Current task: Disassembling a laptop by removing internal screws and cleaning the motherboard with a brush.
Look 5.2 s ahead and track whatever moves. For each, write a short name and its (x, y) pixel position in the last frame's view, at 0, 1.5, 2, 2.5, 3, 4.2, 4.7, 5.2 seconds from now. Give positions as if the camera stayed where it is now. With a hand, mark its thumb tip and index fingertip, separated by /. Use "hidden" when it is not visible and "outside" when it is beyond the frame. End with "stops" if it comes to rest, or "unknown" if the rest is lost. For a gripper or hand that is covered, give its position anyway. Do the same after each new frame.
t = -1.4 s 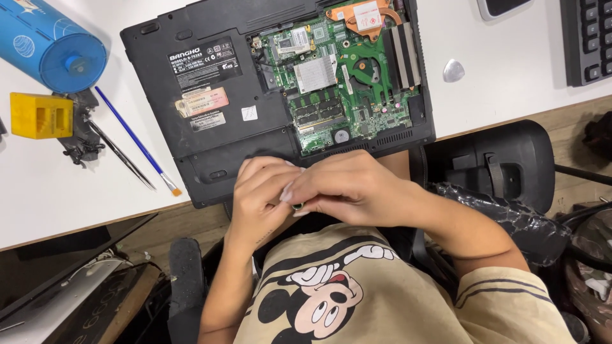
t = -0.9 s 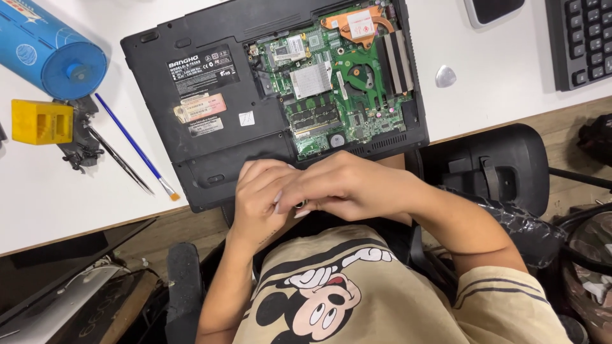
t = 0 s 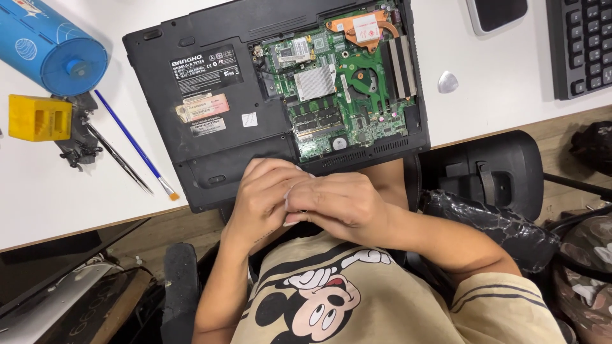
green precision screwdriver: hidden hidden (304, 224) (300, 210) (382, 159) (456, 81) (442, 82) (442, 74)
left hand: (303, 186)/(312, 186) (303, 198)/(310, 183) (293, 199)/(294, 186) (257, 186)/(258, 185) (273, 192)/(271, 192) (314, 190)/(301, 210) (283, 184)/(273, 204) (149, 172)/(134, 182)
right hand: (290, 218)/(281, 211) (306, 215)/(291, 215) (302, 218)/(287, 219) (293, 212)/(283, 207) (396, 156)/(406, 139) (468, 90)/(489, 96) (442, 107)/(468, 108) (461, 93)/(471, 104)

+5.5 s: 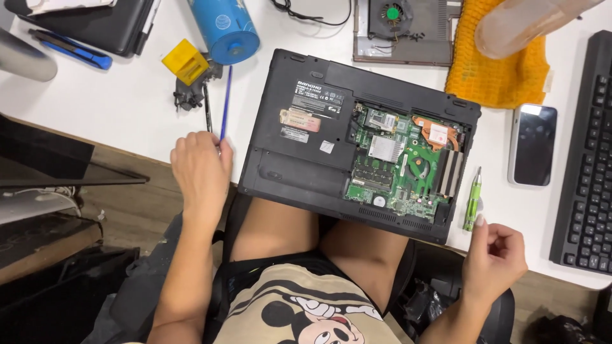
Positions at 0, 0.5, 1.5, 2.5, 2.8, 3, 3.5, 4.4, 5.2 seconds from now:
blue-handled paintbrush: (225, 117) (389, 258) (424, 230) (421, 127) (419, 137) (418, 143) (439, 135) (408, 141) (411, 134)
left hand: (224, 141)/(215, 144) (350, 263)/(336, 250) (292, 224)/(340, 219) (298, 174)/(281, 190) stops
right hand: (484, 220)/(484, 233) (360, 249)/(356, 256) (397, 197)/(401, 213) (378, 108)/(386, 129) (376, 116)/(382, 136) (374, 126)/(379, 142) (388, 121)/(396, 134) (377, 123)/(383, 137) (372, 110)/(380, 127)

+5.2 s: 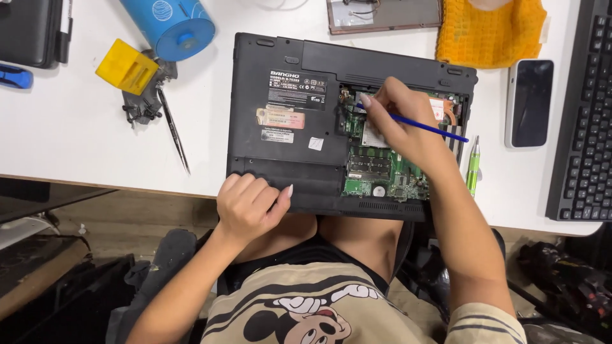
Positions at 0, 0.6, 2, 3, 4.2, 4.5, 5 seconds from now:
blue-handled paintbrush: (406, 120) (409, 108) (442, 106) (403, 118) (423, 150) (421, 158) (416, 206)
right hand: (362, 101)/(372, 118) (364, 83)/(373, 106) (404, 74)/(412, 107) (352, 105)/(369, 127) (374, 134)/(383, 158) (374, 134)/(381, 165) (380, 175)/(380, 206)

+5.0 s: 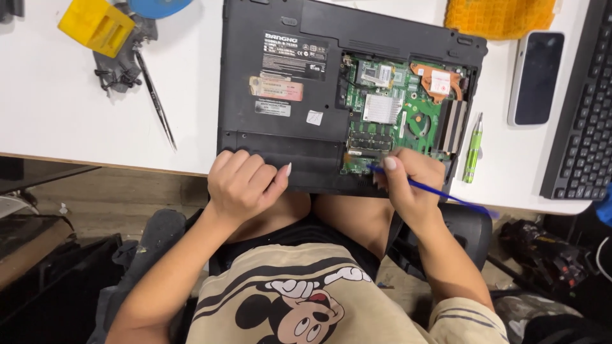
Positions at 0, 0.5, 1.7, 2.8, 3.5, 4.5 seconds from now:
blue-handled paintbrush: (421, 185) (415, 200) (430, 164) (464, 150) (489, 161) (508, 176)
right hand: (385, 153)/(382, 185) (372, 166)/(377, 190) (376, 157)/(394, 180) (403, 156)/(431, 173) (429, 157)/(456, 180) (457, 166)/(485, 187)

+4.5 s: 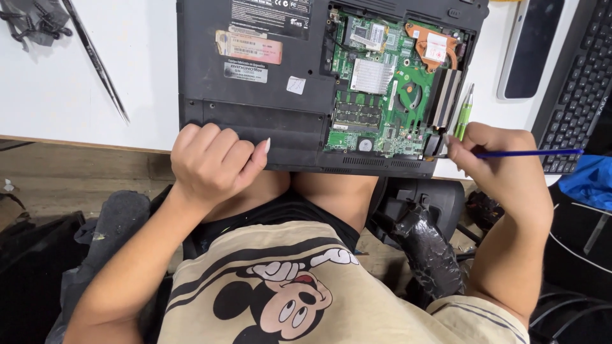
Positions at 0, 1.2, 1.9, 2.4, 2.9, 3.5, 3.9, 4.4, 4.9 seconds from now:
blue-handled paintbrush: (502, 154) (502, 155) (474, 149) (442, 138) (444, 128) (472, 159) (455, 169) (451, 161) (449, 166)
right hand: (449, 142)/(477, 165) (455, 123)/(483, 150) (424, 129)/(462, 154) (413, 118)/(437, 145) (419, 103)/(443, 135) (422, 132)/(454, 168) (408, 133)/(409, 164) (410, 122)/(411, 155) (391, 135)/(402, 166)

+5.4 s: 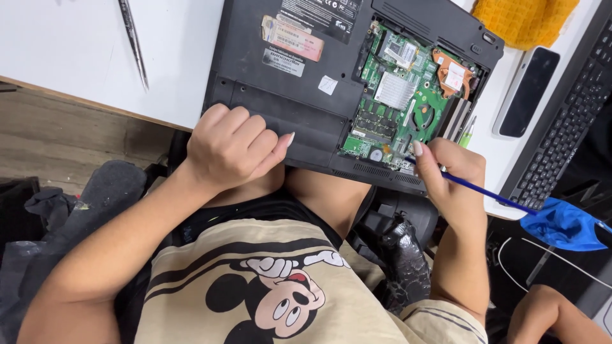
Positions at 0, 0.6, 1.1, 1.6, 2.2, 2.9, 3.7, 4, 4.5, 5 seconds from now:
blue-handled paintbrush: (462, 183) (461, 185) (456, 181) (433, 180) (445, 198) (399, 203) (370, 206) (374, 209) (381, 209) (381, 212)
right hand: (414, 143)/(417, 176) (410, 148)/(415, 175) (402, 148)/(413, 168) (379, 158)/(390, 164) (403, 157)/(409, 175) (363, 170)/(373, 170) (353, 185)/(361, 175) (360, 182)/(365, 177) (376, 185)/(374, 180) (371, 183)/(374, 183)

